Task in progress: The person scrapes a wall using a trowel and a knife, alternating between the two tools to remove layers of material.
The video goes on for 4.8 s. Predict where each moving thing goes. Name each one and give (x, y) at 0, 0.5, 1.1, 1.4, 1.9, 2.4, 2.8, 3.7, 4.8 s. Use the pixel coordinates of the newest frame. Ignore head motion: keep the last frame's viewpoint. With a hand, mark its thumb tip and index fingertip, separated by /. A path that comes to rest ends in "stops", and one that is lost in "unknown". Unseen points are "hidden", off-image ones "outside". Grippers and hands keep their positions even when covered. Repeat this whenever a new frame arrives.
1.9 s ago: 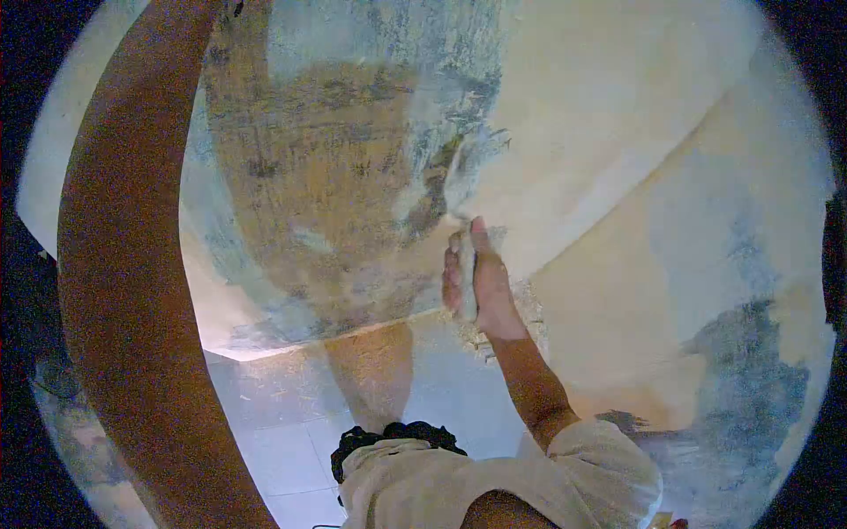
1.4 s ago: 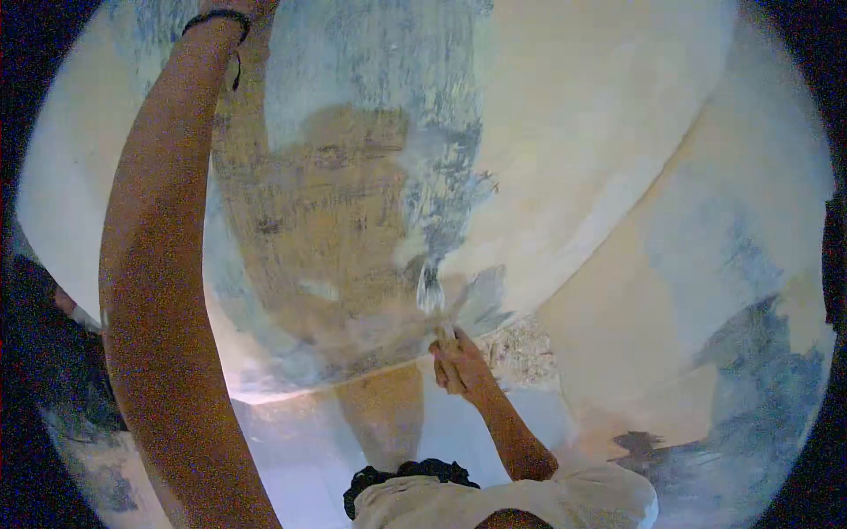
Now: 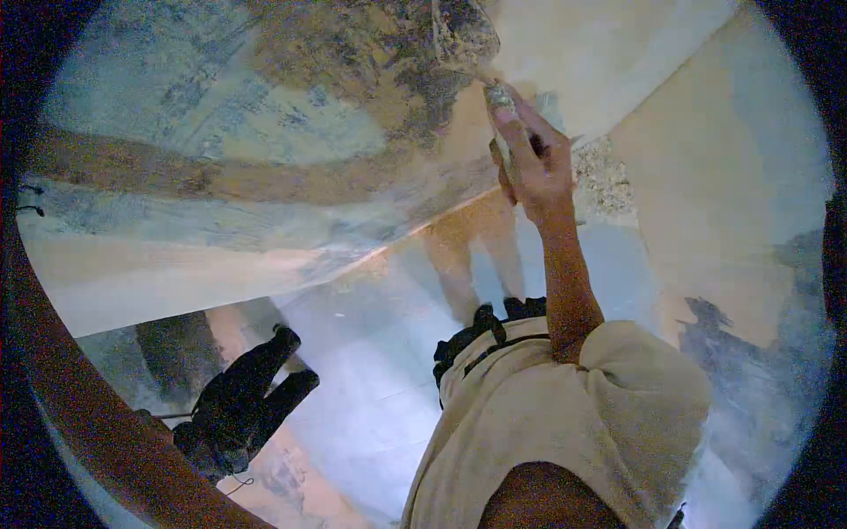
plaster-covered pointed trowel: (479, 63) (447, 83) (410, 109) (516, 164) (479, 303) (455, 347) (440, 334) (388, 406) (417, 415)
dark knife: hidden hidden hidden hidden (431, 330) (397, 352) (410, 359) (395, 379) (441, 299)

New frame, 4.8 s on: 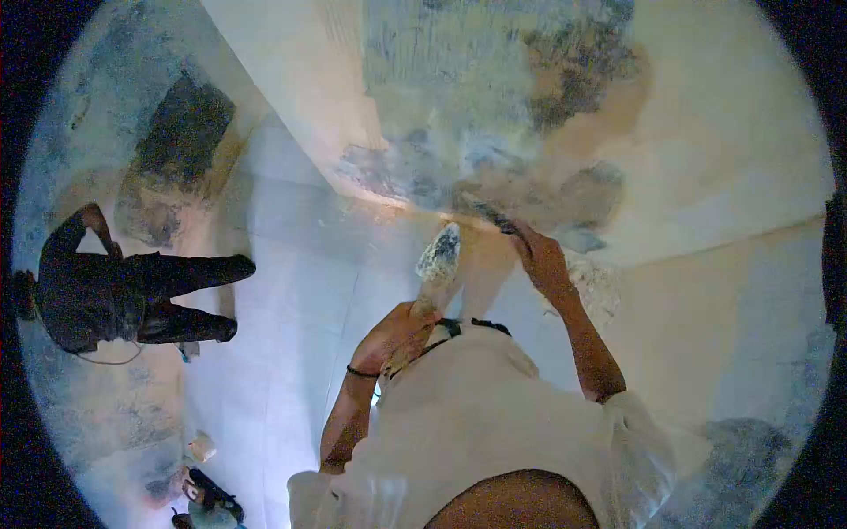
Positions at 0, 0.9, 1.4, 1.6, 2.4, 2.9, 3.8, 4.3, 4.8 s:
plaster-covered pointed trowel: (431, 280) (429, 244) (418, 265) (411, 268) (406, 253) (430, 269) (435, 266) (431, 271) (419, 267)
dark knife: (503, 224) (484, 230) (471, 258) (517, 266) (466, 261) (526, 251) (480, 262) (490, 265) (470, 258)
left hand: (438, 310)/(431, 318) (411, 268)/(407, 259) (396, 279)/(392, 276) (390, 281)/(387, 272) (408, 289)/(404, 285) (426, 311)/(430, 306) (408, 277)/(408, 271) (410, 287)/(411, 278) (392, 278)/(392, 273)
right hand: (513, 241)/(514, 225) (496, 242)/(499, 232) (490, 269)/(494, 263) (520, 275)/(526, 270) (484, 271)/(487, 262) (525, 264)/(530, 262) (492, 272)/(494, 274) (504, 269)/(492, 281) (481, 267)/(479, 269)

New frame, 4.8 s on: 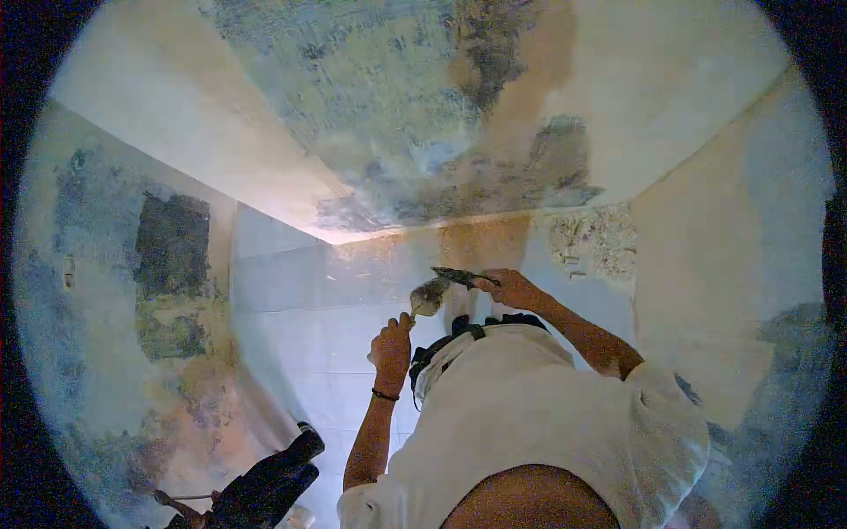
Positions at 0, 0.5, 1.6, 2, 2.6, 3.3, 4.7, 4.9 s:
plaster-covered pointed trowel: (421, 305) (437, 302) (460, 299) (435, 300) (409, 297) (410, 281) (519, 10) outside
dark knife: (463, 278) (485, 279) (511, 286) (506, 271) (506, 286) (453, 323) (346, 257) (351, 259)
left hand: (401, 326)/(399, 322) (423, 325)/(419, 317) (448, 312)/(445, 307) (422, 320)/(418, 315) (435, 316)/(430, 311) (444, 295)/(443, 277) (368, 268)/(371, 254) (371, 273)/(377, 265)
right hand: (476, 282)/(477, 283) (507, 295)/(493, 288) (524, 289)/(512, 299) (521, 278)/(519, 282) (512, 299)/(518, 296) (448, 333)/(440, 309) (537, 49)/(562, 27) (533, 29)/(555, 14)

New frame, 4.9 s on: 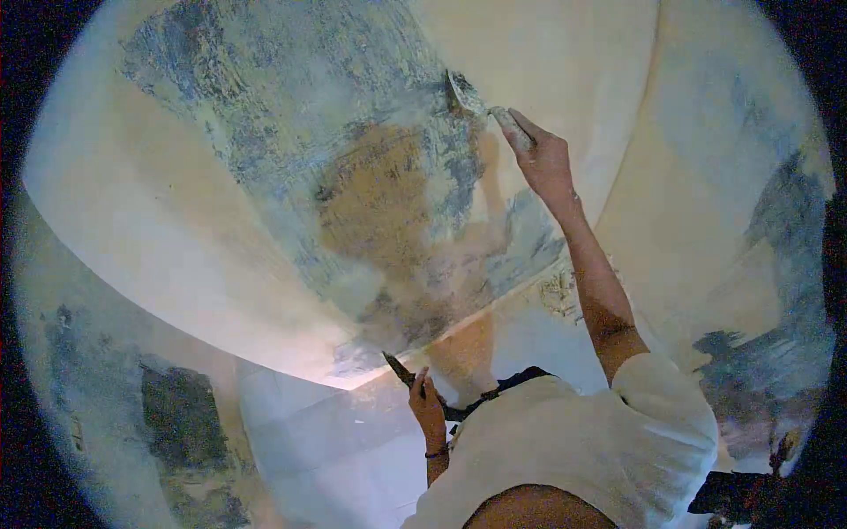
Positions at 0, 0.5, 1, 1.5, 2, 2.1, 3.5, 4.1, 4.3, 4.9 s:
plaster-covered pointed trowel: (484, 108) (478, 106) (466, 93) (470, 77) (469, 87) (465, 71) (432, 0) outside (446, 27) (442, 8)
dark knife: (404, 374) (384, 376) (395, 387) (377, 380) (385, 378) (382, 378) (384, 376) (382, 371) (381, 375) (390, 369)
left hand: (428, 378)/(429, 370) (406, 378)/(407, 372) (415, 389)/(417, 382) (396, 384)/(399, 376) (404, 380)/(405, 373) (402, 381)/(404, 374) (402, 380)/(405, 373) (401, 377)/(404, 369) (401, 379)/(404, 372) (410, 376)/(411, 369)
right hand: (508, 128)/(514, 111) (500, 128)/(506, 111) (487, 127)/(495, 102) (489, 105)/(500, 85) (489, 109)/(502, 90) (484, 97)/(498, 78) (456, 26)/(470, 7) outside (463, 43)/(478, 27) outside

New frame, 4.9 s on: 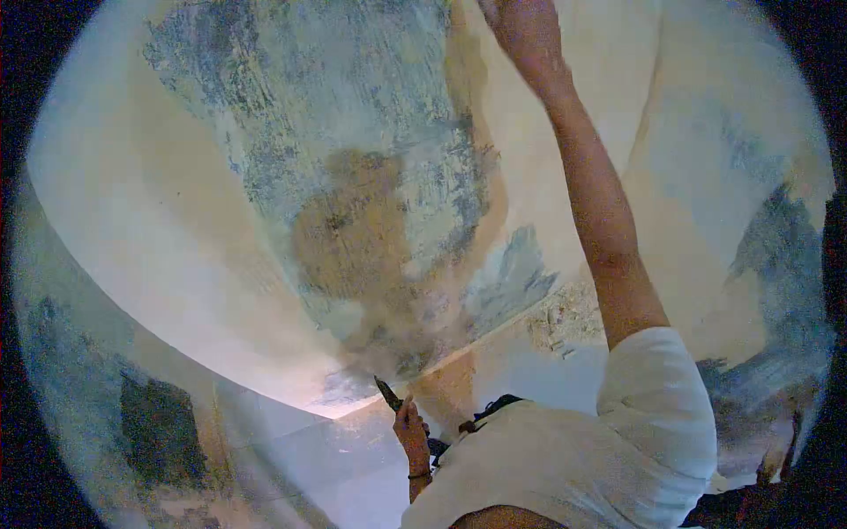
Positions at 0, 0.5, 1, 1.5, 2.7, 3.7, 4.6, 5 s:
plaster-covered pointed trowel: (483, 49) (483, 32) (471, 1) (484, 58) (492, 7) (554, 420) (514, 347) (513, 382)
dark knife: (392, 398) (391, 398) (393, 399) (381, 402) (384, 401) (437, 391) (532, 382) (537, 370)
left hand: (413, 405)/(413, 398) (410, 405)/(413, 398) (413, 406)/(416, 400) (402, 407)/(405, 401) (406, 405)/(408, 398) (455, 401)/(456, 394) (544, 400)/(541, 396) (555, 381)/(548, 374)
right hand: outside (498, 50)/(510, 34) (487, 22)/(498, 3) (500, 81)/(511, 63) (506, 16)/(520, 7) (564, 430)/(569, 430) (528, 367)/(530, 361) (522, 377)/(522, 378)

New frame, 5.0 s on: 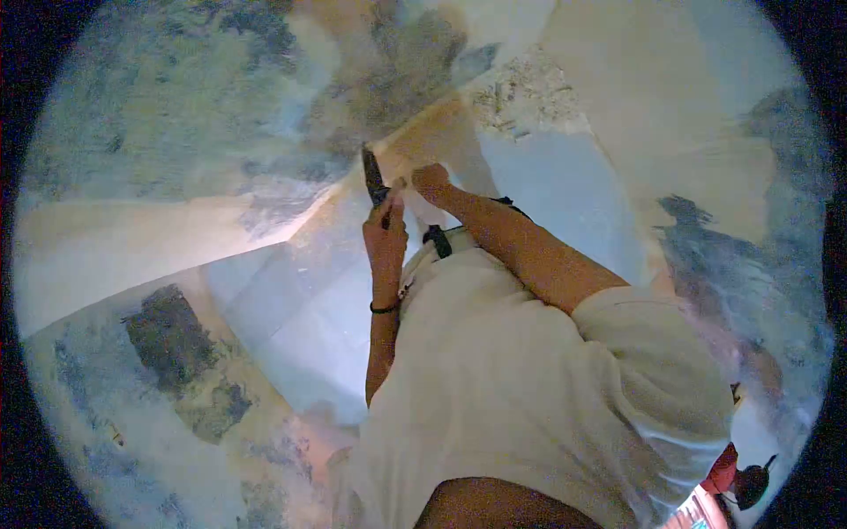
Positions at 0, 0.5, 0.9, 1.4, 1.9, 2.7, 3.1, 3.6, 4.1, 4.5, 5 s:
plaster-covered pointed trowel: (404, 183) (411, 139) (402, 121) (394, 121) (393, 136) hidden hidden (385, 141) (254, 17) outside outside
dark knife: (376, 185) (355, 144) (339, 149) (324, 147) (342, 114) (401, 93) (386, 107) (323, 152) (277, 165) (273, 173) (276, 172)
left hand: (401, 201)/(400, 188) (379, 157)/(381, 151) (363, 157)/(365, 153) (347, 154)/(351, 148) (361, 132)/(358, 120) (424, 123)/(411, 103) (416, 131)/(400, 112) (345, 159)/(348, 153) (297, 163)/(306, 156) (292, 176)/(307, 169) (294, 179)/(309, 171)
right hand: (414, 176)/(416, 176) (404, 153)/(404, 147) (397, 133)/(399, 131) (392, 137)/(394, 133) (376, 164)/(384, 154) (409, 197)/(417, 190) (400, 199)/(412, 192) (397, 159)/(401, 150) (269, 41)/(280, 22) (234, 12)/outside outside

